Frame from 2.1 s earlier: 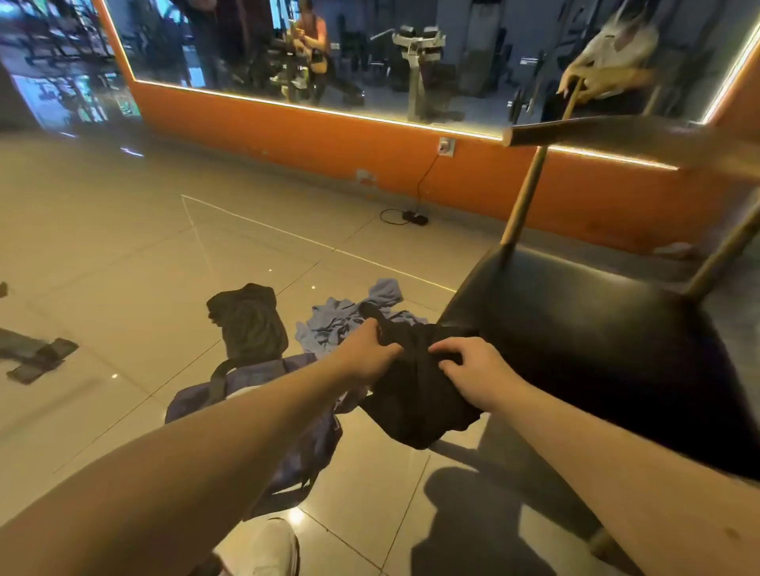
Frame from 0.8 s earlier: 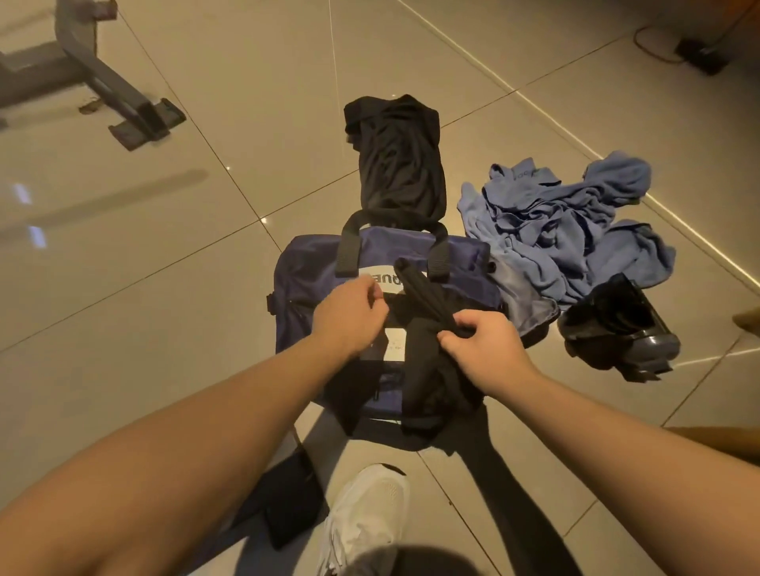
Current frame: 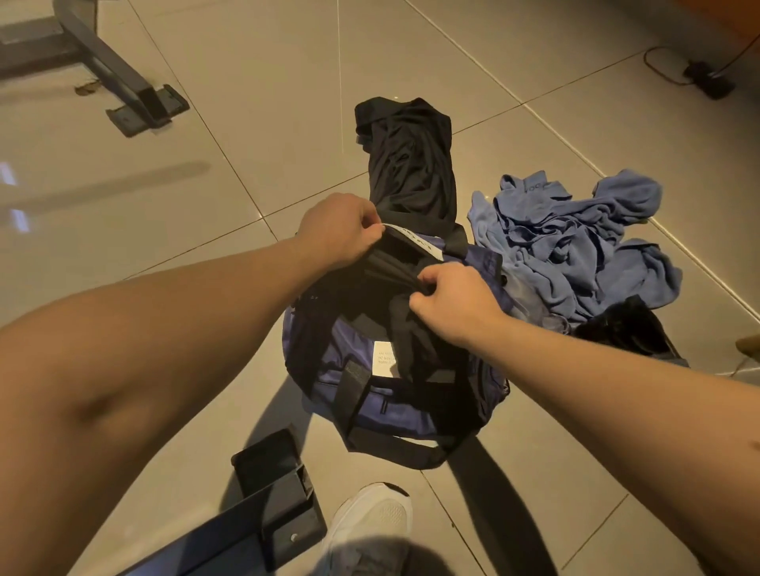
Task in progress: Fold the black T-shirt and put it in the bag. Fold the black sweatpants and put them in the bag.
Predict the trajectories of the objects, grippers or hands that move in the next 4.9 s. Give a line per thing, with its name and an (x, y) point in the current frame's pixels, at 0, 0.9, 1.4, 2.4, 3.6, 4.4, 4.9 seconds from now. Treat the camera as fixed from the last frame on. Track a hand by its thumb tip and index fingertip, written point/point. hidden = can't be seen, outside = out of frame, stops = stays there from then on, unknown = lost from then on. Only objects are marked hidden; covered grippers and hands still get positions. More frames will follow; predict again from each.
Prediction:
folded black sweatpants: (413, 323) (399, 306) (393, 296) (390, 320) (407, 309) (406, 332) (406, 332)
left hand: (381, 221)/(377, 223) (378, 373)/(378, 370) (363, 381)/(365, 370) (355, 380)/(344, 367) (342, 263)/(335, 268) (340, 308)/(343, 300) (412, 252)/(406, 243)
right hand: (414, 294)/(414, 297) (400, 259)/(405, 265) (380, 304)/(385, 306) (410, 347)/(412, 336) (355, 336)/(342, 304) (415, 334)/(420, 324) (440, 295)/(443, 299)

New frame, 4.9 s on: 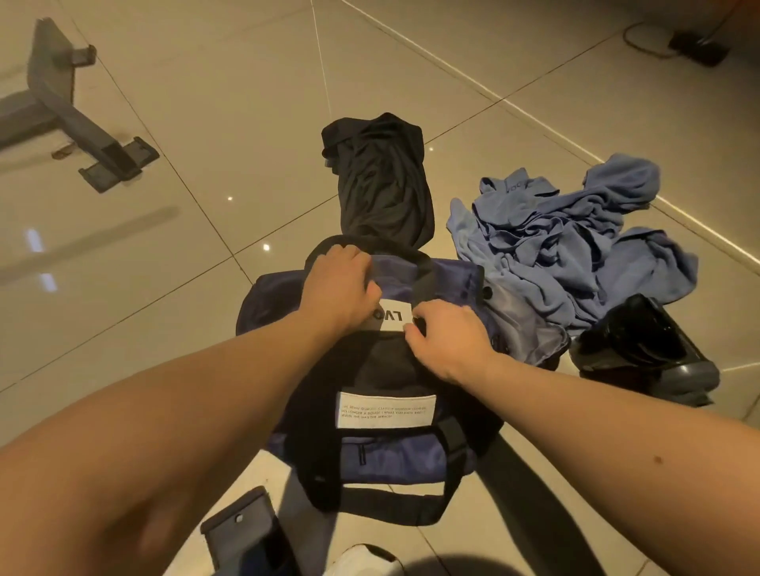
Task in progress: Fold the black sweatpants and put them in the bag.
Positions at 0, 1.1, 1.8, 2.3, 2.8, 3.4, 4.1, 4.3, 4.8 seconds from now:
black T-shirt: (382, 182) (386, 173) outside hidden hidden outside hidden hidden outside
navy duffel bag: (378, 368) (366, 380) stops
left hand: (374, 275)/(369, 267) (393, 182)/(391, 189) unknown
right hand: (410, 320)/(417, 323) (414, 202)/(412, 200) unknown

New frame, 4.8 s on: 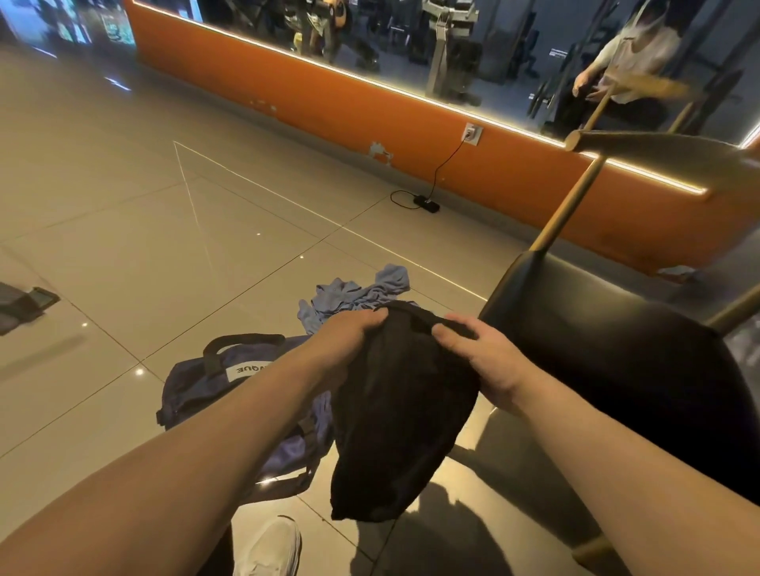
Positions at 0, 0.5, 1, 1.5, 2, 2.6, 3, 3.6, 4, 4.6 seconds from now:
black T-shirt: (395, 404) (399, 410) (396, 417) (400, 422) (420, 412) (410, 413) (394, 399) (407, 425) (442, 415) (417, 415)
left hand: (390, 308)/(394, 324) (380, 327)/(379, 343) (403, 350)/(396, 363) (368, 334)/(352, 320) (420, 365)/(413, 365) (387, 318)/(393, 316) (397, 321)/(409, 336) (402, 328)/(390, 335) (416, 402)/(416, 377) (397, 306)/(408, 317)
right hand: (427, 330)/(433, 321) (437, 353)/(431, 360) (445, 347)/(440, 363) (457, 361)/(447, 371) (456, 331)/(441, 339) (456, 382)/(476, 371) (431, 356)/(428, 347) (472, 327)/(450, 328) (475, 316)/(454, 321) (493, 376)/(482, 379)

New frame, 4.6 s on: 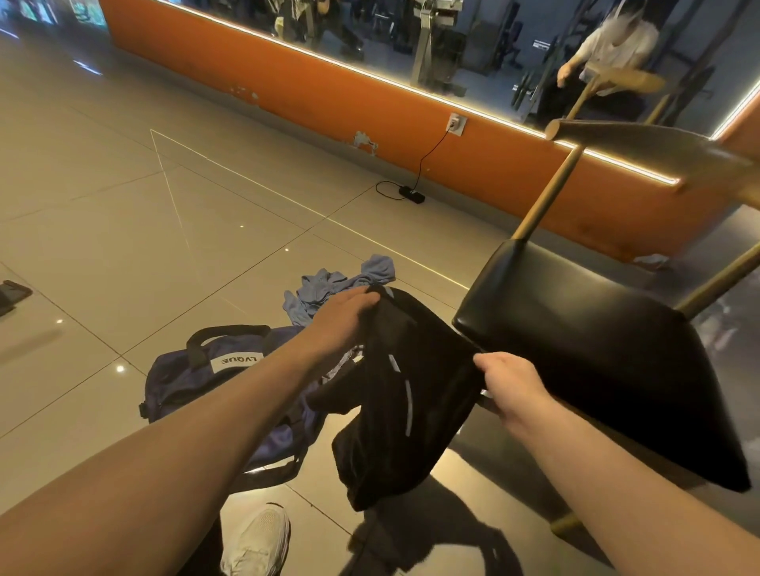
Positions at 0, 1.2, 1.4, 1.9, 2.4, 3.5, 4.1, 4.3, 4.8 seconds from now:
black T-shirt: (401, 398) (365, 402) (368, 400) (385, 386) (406, 406) (406, 407) (402, 431) (392, 429) (425, 443)
left hand: (382, 291)/(393, 302) (395, 293)/(404, 299) (382, 276)/(388, 294) (338, 281)/(337, 301) (372, 304)/(354, 325) (338, 300)/(335, 303) (433, 368)/(439, 371) (426, 361)/(431, 354) (419, 397)/(436, 378)
right hand: (475, 359)/(464, 362) (382, 400)/(382, 390) (409, 391)/(398, 388) (475, 327)/(481, 357) (507, 321)/(495, 346) (528, 377)/(510, 371) (467, 335)/(446, 332) (423, 346)/(421, 348) (450, 357)/(440, 357)

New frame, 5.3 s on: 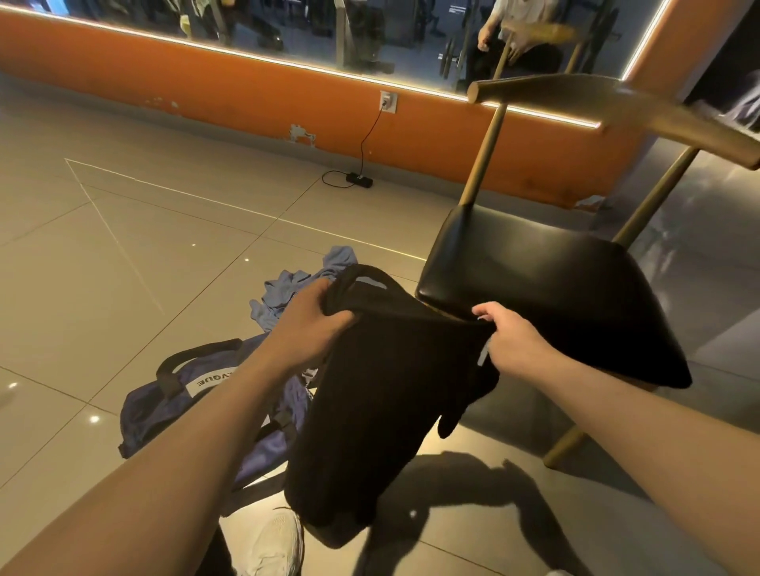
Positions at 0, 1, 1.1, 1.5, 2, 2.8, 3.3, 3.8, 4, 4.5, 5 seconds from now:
black T-shirt: (374, 398) (430, 374) (438, 373) (474, 380) (486, 392) (548, 328) (558, 276) (536, 281) (531, 278) (537, 289) (545, 297)
left hand: (358, 308)/(355, 297) (340, 248)/(339, 242) (333, 254)/(336, 246) (307, 285)/(333, 291) (356, 252)/(357, 273) (398, 161)/(401, 169) (479, 143)/(463, 156) (478, 185)/(470, 192) (476, 180)/(469, 190) (484, 214)/(479, 205) (463, 276)/(445, 256)
right hand: (501, 343)/(472, 309) (579, 332)/(590, 329) (576, 326)/(590, 320) (597, 300)/(589, 284) (615, 289)/(630, 302) outside (726, 182)/(731, 177) (640, 207)/(638, 210) (626, 216)/(628, 218) (605, 232)/(609, 211) (620, 312)/(615, 298)

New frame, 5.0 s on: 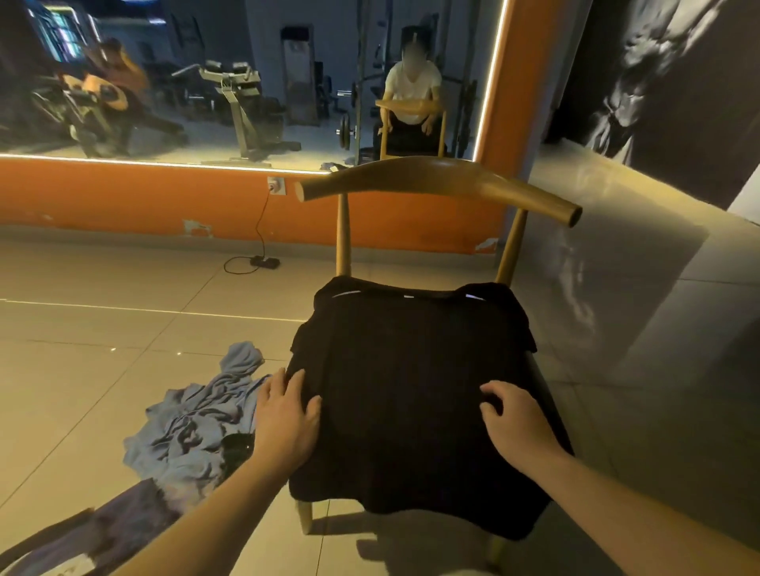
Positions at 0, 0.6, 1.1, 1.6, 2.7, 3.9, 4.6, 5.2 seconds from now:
black T-shirt: (410, 398) (407, 413) (406, 420) (404, 438) (431, 410) (406, 406) (365, 418) (361, 418)
left hand: (317, 393)/(300, 369) (280, 425)/(276, 437) (259, 429)/(258, 460) (242, 450)/(242, 469) (529, 448)/(532, 428) (273, 423)/(259, 426) (251, 425)/(248, 445) (253, 468)/(246, 477)
right hand: (485, 401)/(480, 382) (545, 465)/(562, 476) (555, 463)/(555, 468) (558, 481)/(569, 475) (558, 495)/(544, 494) (353, 368)/(350, 362) (289, 342)/(299, 343) (298, 330)/(302, 325)

